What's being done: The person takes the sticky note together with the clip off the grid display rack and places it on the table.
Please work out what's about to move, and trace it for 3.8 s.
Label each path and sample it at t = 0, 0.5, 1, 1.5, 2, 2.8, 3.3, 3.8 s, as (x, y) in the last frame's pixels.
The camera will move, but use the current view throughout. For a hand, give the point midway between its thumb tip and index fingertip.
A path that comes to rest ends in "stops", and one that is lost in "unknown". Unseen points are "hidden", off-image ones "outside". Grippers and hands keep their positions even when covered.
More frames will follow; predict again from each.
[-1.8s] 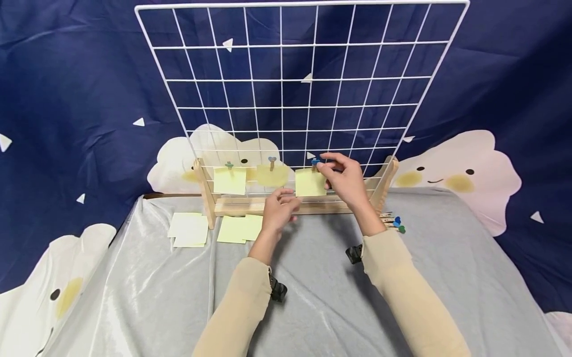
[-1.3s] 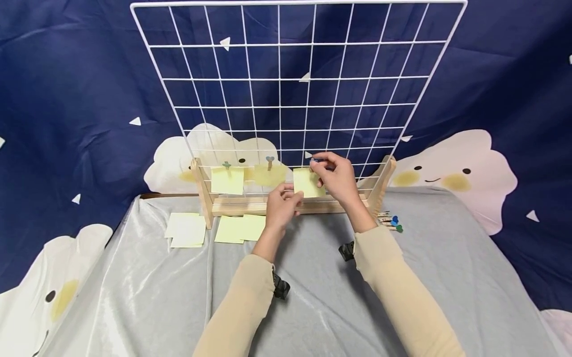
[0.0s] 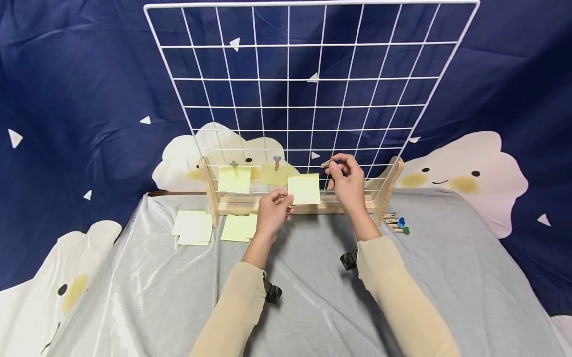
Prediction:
yellow sticky note: (304, 188) (300, 196) (291, 205) (287, 210) (288, 216) (285, 221) stops
wooden clip with dark blue heart: (326, 165) (335, 172) (349, 180) (365, 185) (386, 198) (401, 210) (399, 218) (397, 220)
left hand: (300, 196) (295, 202) (286, 213) (282, 218) (282, 224) (279, 228) stops
right hand: (337, 161) (346, 167) (361, 175) (378, 182) (395, 194) (413, 204) (412, 213) (410, 217)

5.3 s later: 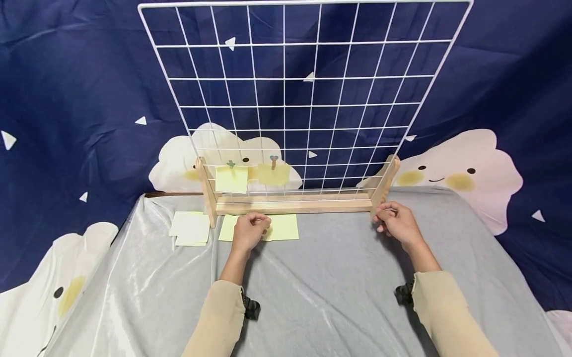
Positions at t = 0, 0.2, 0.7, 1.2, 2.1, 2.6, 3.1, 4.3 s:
left hand: (277, 220) (277, 216) (275, 204) (273, 201) (275, 189) stops
right hand: (383, 209) (377, 207) (358, 196) (336, 185) (302, 169) (286, 163) (281, 161) (285, 165)

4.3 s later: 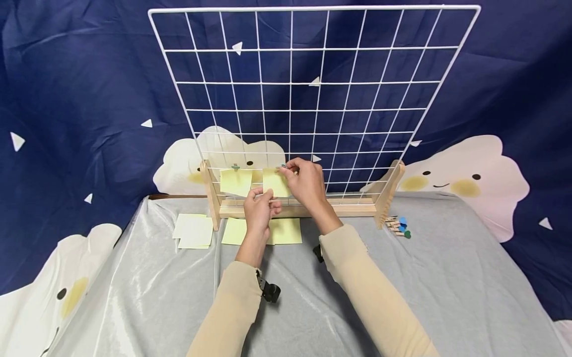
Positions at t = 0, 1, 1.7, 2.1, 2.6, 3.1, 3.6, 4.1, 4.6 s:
yellow sticky note: (275, 182) (281, 184) (286, 188) (288, 192) (291, 195) (298, 202) (301, 211) (303, 217) (305, 222)
wooden clip with light blue heart: (282, 169) (291, 163) (308, 173) (318, 179) (328, 180) (344, 184) (365, 194) (382, 200) (390, 207)
left hand: (277, 189) (278, 193) (282, 197) (284, 200) (288, 202) (292, 208) (295, 214) (297, 220) (299, 223)
right hand: (289, 168) (300, 164) (319, 172) (330, 178) (341, 179) (354, 184) (376, 193) (391, 199) (403, 207)

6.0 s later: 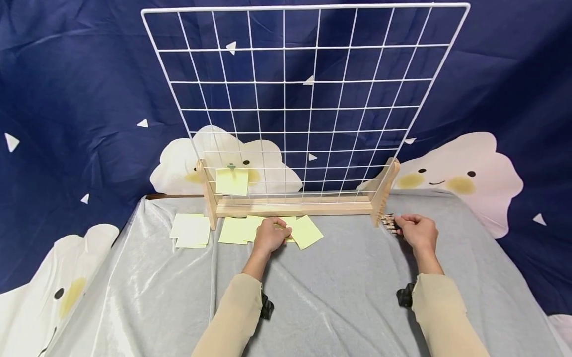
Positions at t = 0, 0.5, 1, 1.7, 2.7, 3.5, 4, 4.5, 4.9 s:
left hand: (296, 228) (294, 226) (291, 223) (260, 210) (241, 200) (234, 193) (232, 191) stops
right hand: (405, 216) (405, 214) (398, 212) (369, 214) (316, 202) (278, 183) (259, 176) (244, 168) (237, 166)

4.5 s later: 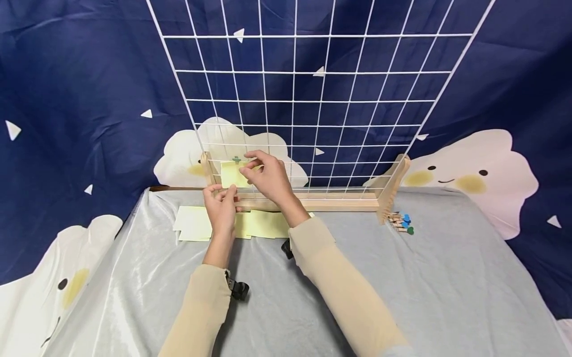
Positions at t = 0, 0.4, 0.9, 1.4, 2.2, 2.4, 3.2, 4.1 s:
yellow sticky note: (234, 175) (232, 177) (232, 177) (231, 177) (238, 179) (240, 180) (251, 182) (264, 190)
wooden clip with green heart: (237, 162) (237, 161) (237, 162) (241, 161) (260, 167) (267, 169) (298, 173) (334, 175)
left hand: (235, 185) (234, 182) (232, 182) (231, 183) (234, 186) (236, 187) (245, 189) (257, 193)
right hand: (249, 162) (242, 160) (242, 158) (247, 157) (270, 163) (277, 167) (307, 171) (346, 173)

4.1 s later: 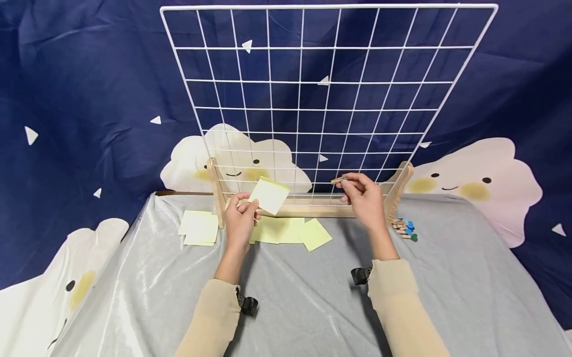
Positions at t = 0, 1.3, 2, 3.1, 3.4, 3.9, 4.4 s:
yellow sticky note: (269, 195) (291, 205) (304, 211) (319, 226) (322, 228) stops
wooden clip with green heart: (338, 180) (399, 198) (412, 211) (410, 229) stops
left hand: (262, 198) (280, 204) (294, 210) (310, 222) (314, 224) stops
right hand: (349, 179) (410, 197) (425, 209) (424, 224) stops

